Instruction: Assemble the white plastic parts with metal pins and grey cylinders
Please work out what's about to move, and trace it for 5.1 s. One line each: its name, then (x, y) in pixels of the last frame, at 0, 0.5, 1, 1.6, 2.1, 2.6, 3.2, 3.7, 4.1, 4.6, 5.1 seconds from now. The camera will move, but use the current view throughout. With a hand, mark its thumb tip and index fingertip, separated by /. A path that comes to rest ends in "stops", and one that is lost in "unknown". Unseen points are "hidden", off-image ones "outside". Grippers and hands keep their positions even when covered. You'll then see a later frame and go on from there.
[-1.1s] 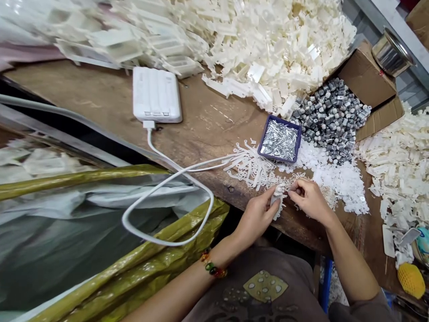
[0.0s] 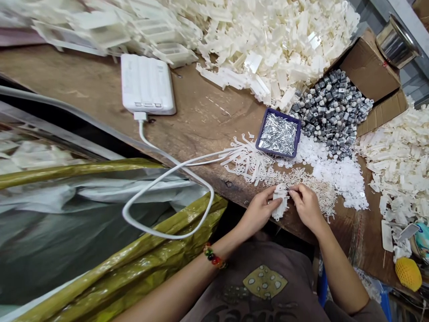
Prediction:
white plastic base plate: (280, 201) (280, 202) (279, 201) (278, 200) (286, 204) (286, 202) (291, 206) (302, 203) (301, 204) (298, 199) (299, 183)
left hand: (285, 200)/(288, 191) (285, 199)/(286, 193) (284, 201)/(284, 190) (282, 201)/(286, 189) (290, 205)/(291, 193) (290, 204)/(291, 190) (295, 206)/(296, 193) (306, 205)/(308, 190) (303, 206)/(305, 189) (304, 199)/(305, 184) (304, 188)/(302, 171)
right hand: (292, 191)/(289, 194) (286, 191)/(285, 197) (287, 166)/(283, 168) (286, 198)/(281, 201) (310, 160)/(309, 161) (296, 191)/(298, 193) (338, 186)/(335, 187) (319, 194)/(318, 194) (308, 192)/(311, 194) (342, 144)/(342, 140) (316, 162)/(320, 162)

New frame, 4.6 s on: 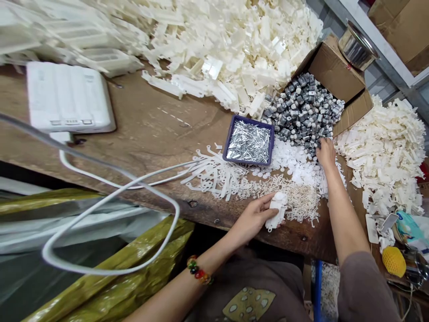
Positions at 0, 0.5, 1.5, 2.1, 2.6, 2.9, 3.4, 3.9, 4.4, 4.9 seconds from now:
white plastic base plate: (277, 210) (276, 193) (287, 211) (281, 203) (278, 206) (278, 207) (278, 211) (278, 209) (268, 209) (252, 206)
white plastic cover: hidden hidden hidden (290, 208) (282, 207) (283, 208) (282, 211) (281, 209) (270, 207) (253, 204)
left hand: (281, 210)/(284, 193) (281, 198)/(280, 180) (297, 213)/(291, 197) (285, 206)/(285, 184) (279, 205)/(283, 185) (279, 207)/(282, 186) (281, 223)/(287, 199) (279, 220)/(287, 197) (272, 225)/(277, 194) (251, 223)/(259, 199)
right hand: (320, 147)/(319, 143) (292, 169)/(297, 168) (361, 165)/(360, 164) (295, 213)/(297, 219) (288, 211)/(291, 214) (287, 212)/(291, 214) (283, 212)/(284, 212) (283, 211)/(281, 207) (268, 208)/(277, 211) (249, 212)/(259, 213)

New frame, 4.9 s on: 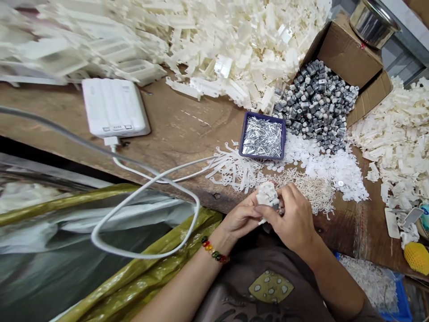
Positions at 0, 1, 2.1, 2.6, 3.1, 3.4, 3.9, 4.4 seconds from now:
white plastic base plate: (267, 197) (268, 207) (266, 196) (255, 200) hidden hidden hidden hidden
white plastic cover: (268, 194) (269, 205) (267, 193) (256, 198) hidden hidden hidden hidden
white plastic base plate: hidden hidden hidden hidden hidden (250, 144) (253, 201) (265, 202)
left hand: (267, 212)/(273, 190) (266, 219)/(280, 189) (271, 205)/(275, 185) (263, 205)/(266, 180) (122, 240)/(123, 217) (212, 189)/(238, 183) (260, 194)/(263, 192) (269, 195)/(273, 193)
right hand: (264, 202)/(274, 203) (273, 198)/(277, 206) (272, 202)/(275, 200) (264, 205)/(265, 207) (265, 94)/(270, 93) (259, 146)/(252, 143) (264, 142)/(262, 144) (266, 165)/(268, 167)

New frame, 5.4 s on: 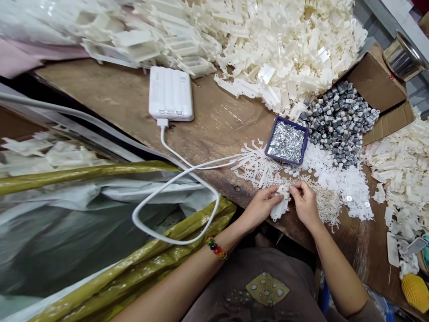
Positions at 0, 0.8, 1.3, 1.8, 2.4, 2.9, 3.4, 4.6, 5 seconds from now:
white plastic base plate: (280, 203) (279, 205) (280, 205) (284, 202) (283, 201) (283, 200) (293, 205) (295, 205) (301, 207)
left hand: (288, 197)/(289, 195) (288, 197)/(286, 199) (288, 197)/(286, 199) (290, 200)/(290, 191) (289, 199)/(289, 189) (290, 198)/(289, 189) (298, 206)/(300, 191) (300, 206)/(304, 192) (307, 208)/(306, 196)
right hand: (292, 187)/(293, 194) (289, 191)/(288, 197) (291, 193)/(291, 199) (302, 170)/(301, 174) (300, 172)/(300, 176) (293, 193)/(291, 195) (320, 173)/(319, 174) (305, 199)/(298, 199) (346, 182)/(342, 182)

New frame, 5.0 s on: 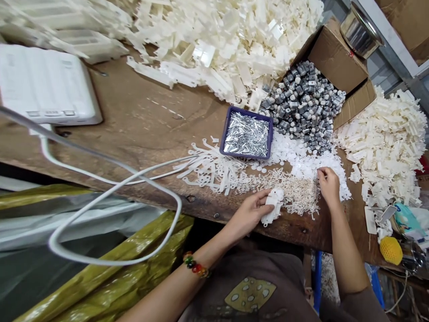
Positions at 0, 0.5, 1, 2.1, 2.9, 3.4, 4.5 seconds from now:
white plastic base plate: (273, 206) (281, 199) (282, 197) (271, 194) (272, 177) (287, 184) (293, 193)
small grey cylinder: hidden hidden hidden hidden (290, 164) (295, 186) (299, 193)
left hand: (278, 206)/(278, 193) (285, 201)/(284, 187) (287, 198)/(288, 181) (275, 196)/(279, 180) (278, 182)/(278, 164) (287, 189)/(284, 171) (300, 197)/(297, 179)
right hand: (319, 171)/(316, 171) (315, 159)/(312, 158) (294, 181)/(294, 181) (277, 194)/(271, 193) (285, 160)/(288, 162) (289, 188)/(291, 191) (333, 185)/(334, 177)

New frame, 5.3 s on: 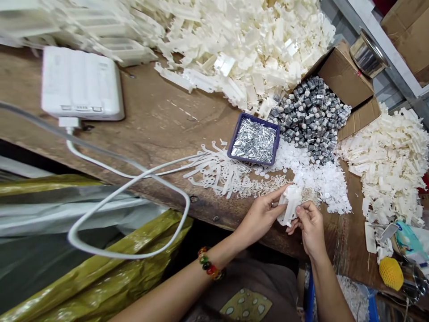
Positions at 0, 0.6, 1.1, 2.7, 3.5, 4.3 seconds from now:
white plastic base plate: (288, 204) (286, 208) (279, 208) hidden hidden hidden
white plastic cover: (291, 205) (289, 207) (280, 205) hidden hidden hidden
white plastic base plate: hidden hidden hidden (251, 104) (240, 201) (239, 181)
left hand: (289, 204)/(293, 186) (288, 219)/(294, 196) (282, 223)/(289, 195) unknown
right hand: (298, 208)/(298, 212) (293, 207)/(292, 209) (278, 208)/(285, 209) (258, 113)/(256, 113) (258, 148)/(256, 151) (259, 169)/(262, 172)

